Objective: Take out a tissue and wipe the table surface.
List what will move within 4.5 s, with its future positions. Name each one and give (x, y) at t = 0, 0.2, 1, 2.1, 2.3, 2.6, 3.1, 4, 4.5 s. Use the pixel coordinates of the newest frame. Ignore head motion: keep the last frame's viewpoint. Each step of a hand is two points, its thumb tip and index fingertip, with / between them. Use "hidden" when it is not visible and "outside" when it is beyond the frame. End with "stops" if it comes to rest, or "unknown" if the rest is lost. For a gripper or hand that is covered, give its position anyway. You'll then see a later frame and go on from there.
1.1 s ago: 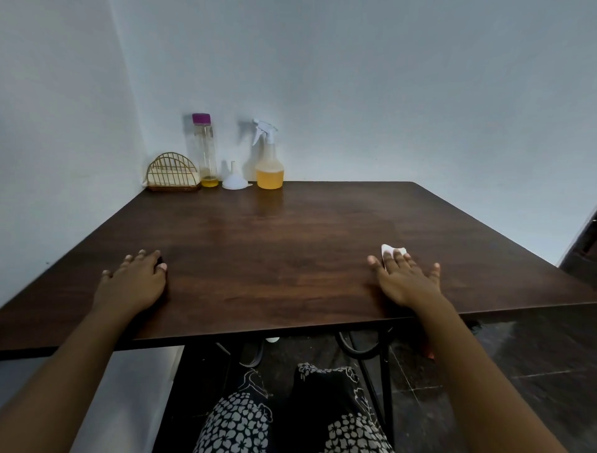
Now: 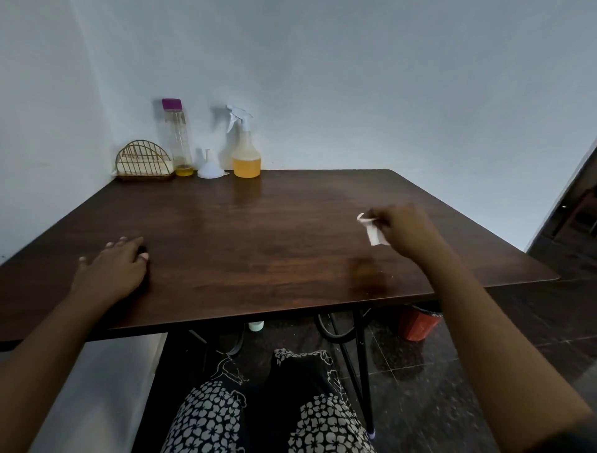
white folded tissue: (374, 231) (361, 251) (326, 278) (228, 276) (158, 359) (229, 227) (267, 168) (360, 88) (460, 166)
left hand: (143, 253)/(139, 237) (175, 250)/(170, 231) (174, 251)/(171, 236) (146, 241)/(160, 226) (149, 240)/(162, 225) (198, 190)/(221, 202) (257, 170)/(263, 168) (357, 70)/(361, 87) (430, 172)/(416, 170)
right hand: (378, 220)/(365, 216) (376, 261)/(355, 255) (295, 293)/(291, 291) (229, 288)/(221, 283) (153, 336)/(129, 340) (235, 214)/(224, 208) (269, 156)/(269, 141) (358, 82)/(366, 78) (458, 162)/(460, 163)

